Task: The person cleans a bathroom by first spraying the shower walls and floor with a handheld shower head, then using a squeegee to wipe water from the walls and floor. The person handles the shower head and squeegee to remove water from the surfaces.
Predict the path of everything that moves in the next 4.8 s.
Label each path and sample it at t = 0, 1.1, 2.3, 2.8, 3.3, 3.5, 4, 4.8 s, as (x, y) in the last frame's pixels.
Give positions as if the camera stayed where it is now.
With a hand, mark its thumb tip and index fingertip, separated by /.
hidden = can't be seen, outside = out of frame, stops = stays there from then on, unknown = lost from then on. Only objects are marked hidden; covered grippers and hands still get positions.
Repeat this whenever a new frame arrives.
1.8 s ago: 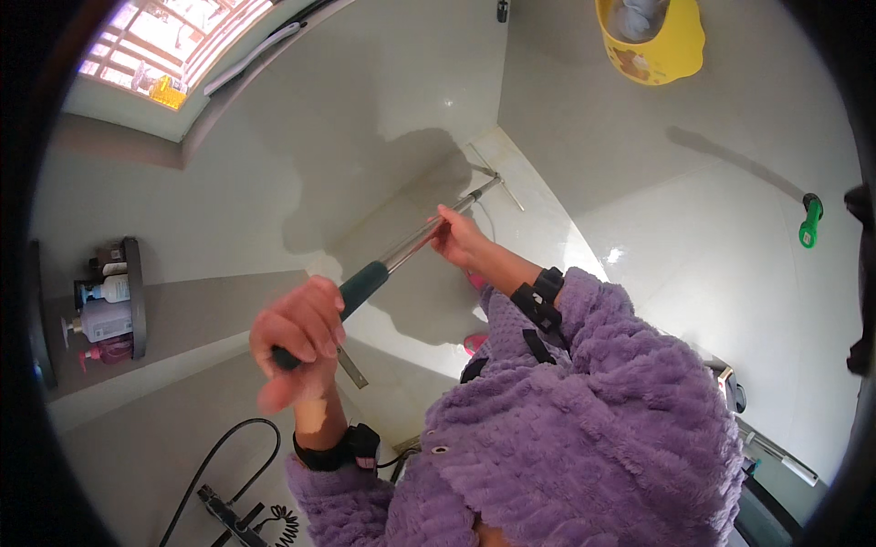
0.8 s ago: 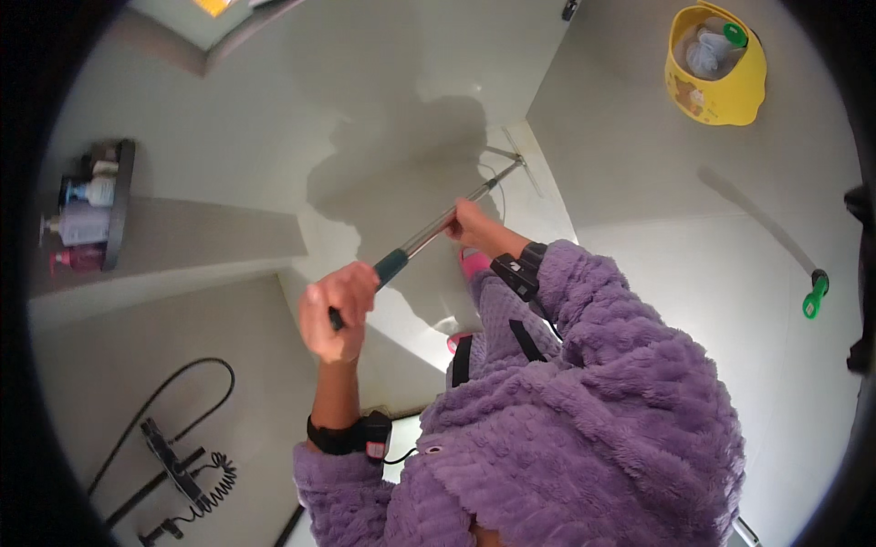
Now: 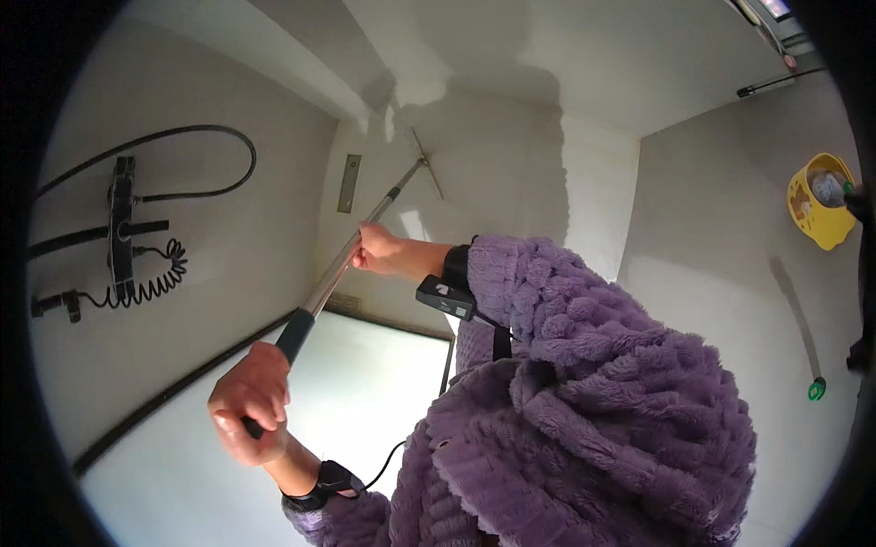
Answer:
long-handled floor squeegee with teal grip: (349, 250) (524, 287) (527, 203) (563, 188) (382, 219) (326, 249) (304, 248) (283, 285)
left hand: (225, 412)/(274, 428) (387, 356)/(419, 396) (315, 197)/(353, 245) (451, 165)/(485, 210) (217, 307)/(252, 339) (196, 370)/(229, 394) (206, 398)/(244, 407) (193, 434)/(236, 446)
right hand: (353, 225)/(351, 236) (521, 263)/(512, 265) (541, 190)/(529, 195) (576, 179)/(563, 181) (409, 200)/(395, 213) (350, 226)/(342, 246) (336, 214)/(340, 231) (317, 261)/(324, 275)

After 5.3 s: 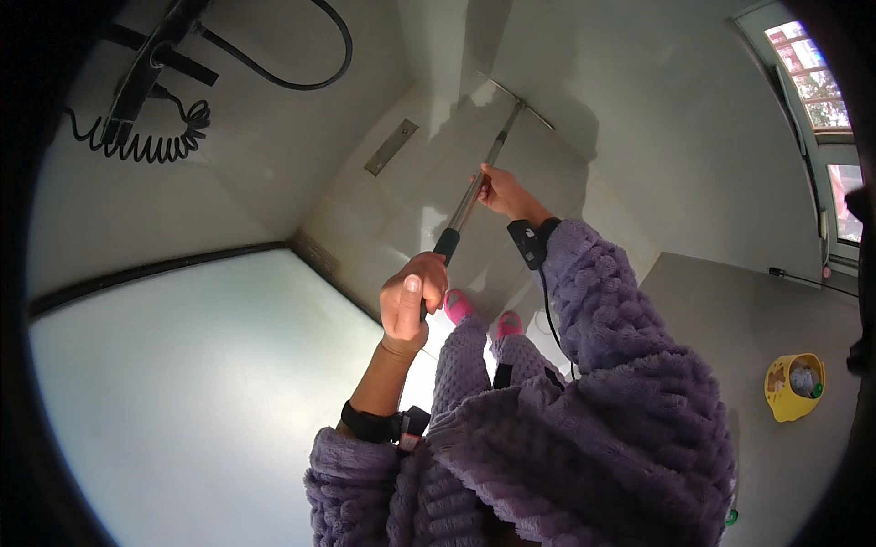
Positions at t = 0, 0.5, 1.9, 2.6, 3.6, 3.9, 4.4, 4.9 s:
long-handled floor squeegee with teal grip: (469, 198) (392, 277) (465, 212) (531, 288) (594, 335) (619, 316) (620, 361) (649, 322)
left hand: (408, 282)/(424, 310) (241, 485)/(296, 492) (392, 331)/(406, 353) (471, 454)/(463, 463) (537, 475)/(530, 481) (605, 403)/(589, 418) (588, 533)/(569, 532) (645, 366)/(630, 395)
right hand: (481, 165)/(479, 175) (402, 246)/(403, 263) (465, 183)/(464, 196) (523, 240)/(519, 254) (574, 287)/(567, 301) (605, 274)/(597, 284) (579, 316)/(572, 329) (631, 287)/(623, 298)

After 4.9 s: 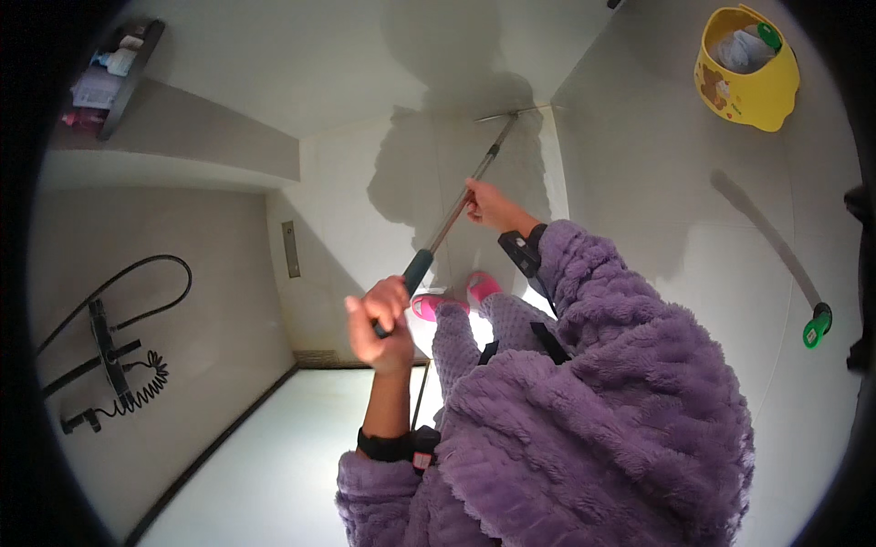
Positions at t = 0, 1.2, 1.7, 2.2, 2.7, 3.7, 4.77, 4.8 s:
long-handled floor squeegee with teal grip: (454, 211) (359, 288) (222, 362) (256, 357) (383, 321) (188, 333) (291, 389) (313, 382)
left hand: (342, 305)/(381, 332) (221, 343)/(247, 368) (141, 459)/(169, 476) (149, 464)/(184, 476) (254, 349)/(275, 375) (112, 422)/(141, 427) (417, 307)/(403, 290) (422, 306)/(407, 290)
right hand: (465, 182)/(467, 198) (406, 257)/(396, 266) (250, 330)/(246, 342) (302, 322)/(294, 331) (440, 301)/(429, 304) (227, 318)/(236, 332) (167, 390)/(175, 379) (188, 382)/(195, 372)

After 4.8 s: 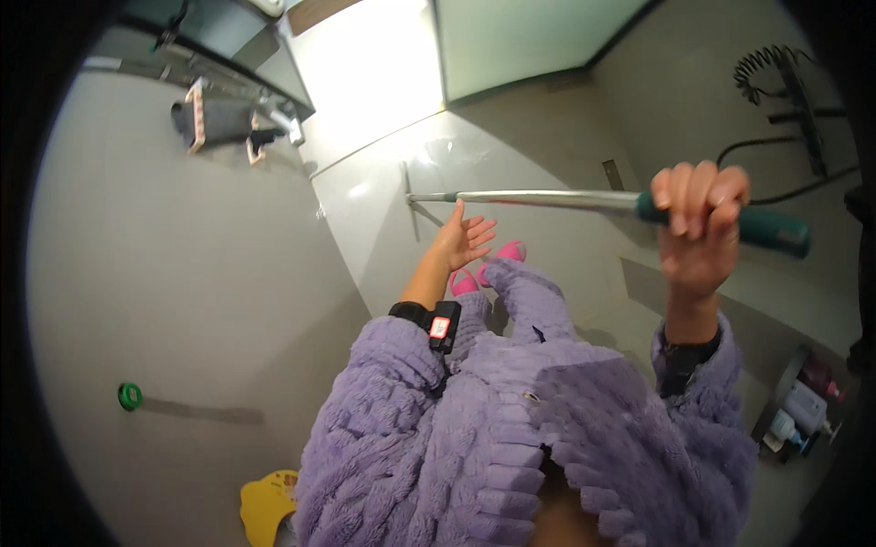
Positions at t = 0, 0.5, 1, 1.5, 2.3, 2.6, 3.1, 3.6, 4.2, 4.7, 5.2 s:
long-handled floor squeegee with teal grip: (541, 197) (443, 243) (658, 214) (728, 251) (428, 212) (496, 186) (588, 194) (582, 178) (334, 306) (283, 321) (273, 363)
left hand: (458, 205)/(479, 215) (400, 235)/(415, 237) (616, 191)/(627, 208) (695, 230)/(699, 247) (392, 206)/(408, 211) (457, 179)/(476, 195) (569, 173)/(551, 175) (468, 508)/(484, 357) outside/(367, 486) (259, 463)/(290, 443) (245, 512)/(274, 490)
right hand: (730, 205)/(718, 208) (514, 272)/(514, 267) (788, 264)/(774, 278) (829, 342)/(816, 343) (511, 219)/(507, 207) (619, 177)/(614, 160) (674, 267)/(698, 239) (471, 170)/(463, 183) (337, 267)/(341, 274) (304, 277)/(306, 283) (298, 311)/(302, 320)

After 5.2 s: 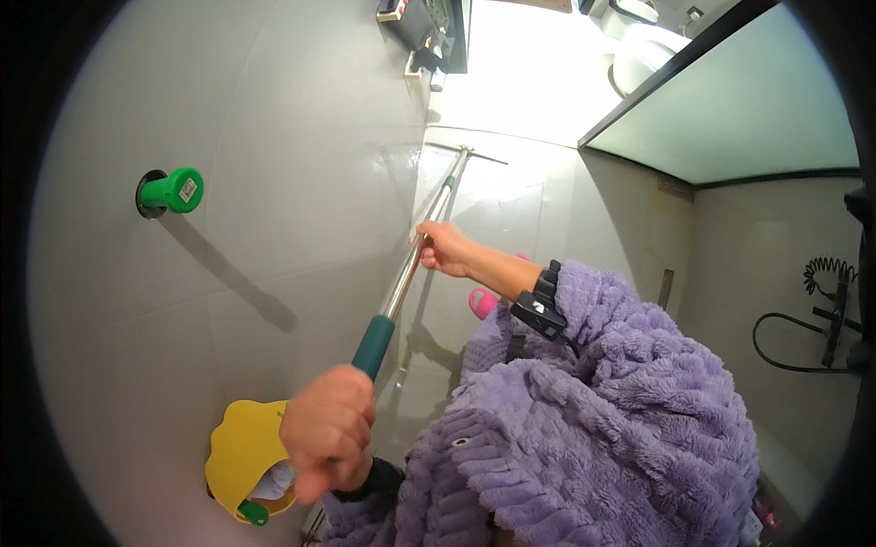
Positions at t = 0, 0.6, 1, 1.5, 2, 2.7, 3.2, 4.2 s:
long-handled floor squeegee with teal grip: (412, 261) (424, 218) (444, 182) (468, 124) (444, 183) (441, 160) (429, 215) (433, 231)
left hand: (312, 480)/(353, 443) (288, 433)/(356, 398) (351, 378)/(392, 362) (458, 165)/(443, 206) (391, 265)/(404, 313) (401, 215)/(407, 255) (366, 333)/(379, 372) (363, 396)/(383, 408)
right hand: (417, 227)/(416, 239) (423, 209)/(424, 218) (442, 176)/(442, 185) (467, 119)/(467, 124) (439, 181)/(440, 187) (440, 150)/(442, 156) (429, 202)/(427, 211) (428, 216)/(428, 224)

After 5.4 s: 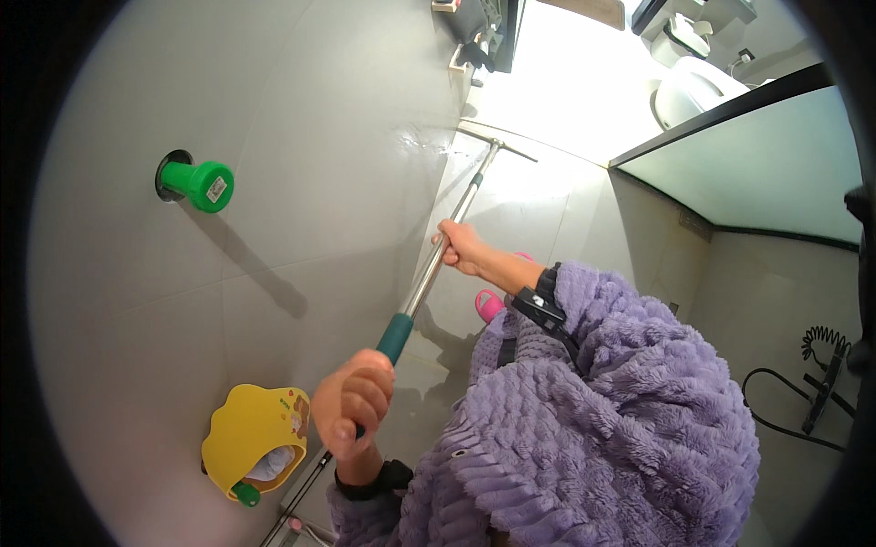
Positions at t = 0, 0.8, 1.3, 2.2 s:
long-handled floor squeegee with teal grip: (435, 258) (444, 236) (439, 284) (523, 257)
left hand: (350, 429)/(371, 428) (375, 361)/(391, 377) (313, 457)/(345, 456) (485, 389)/(472, 388)
right hand: (438, 228)/(438, 237) (445, 207)/(447, 215) (440, 247)/(441, 260) (513, 219)/(513, 227)

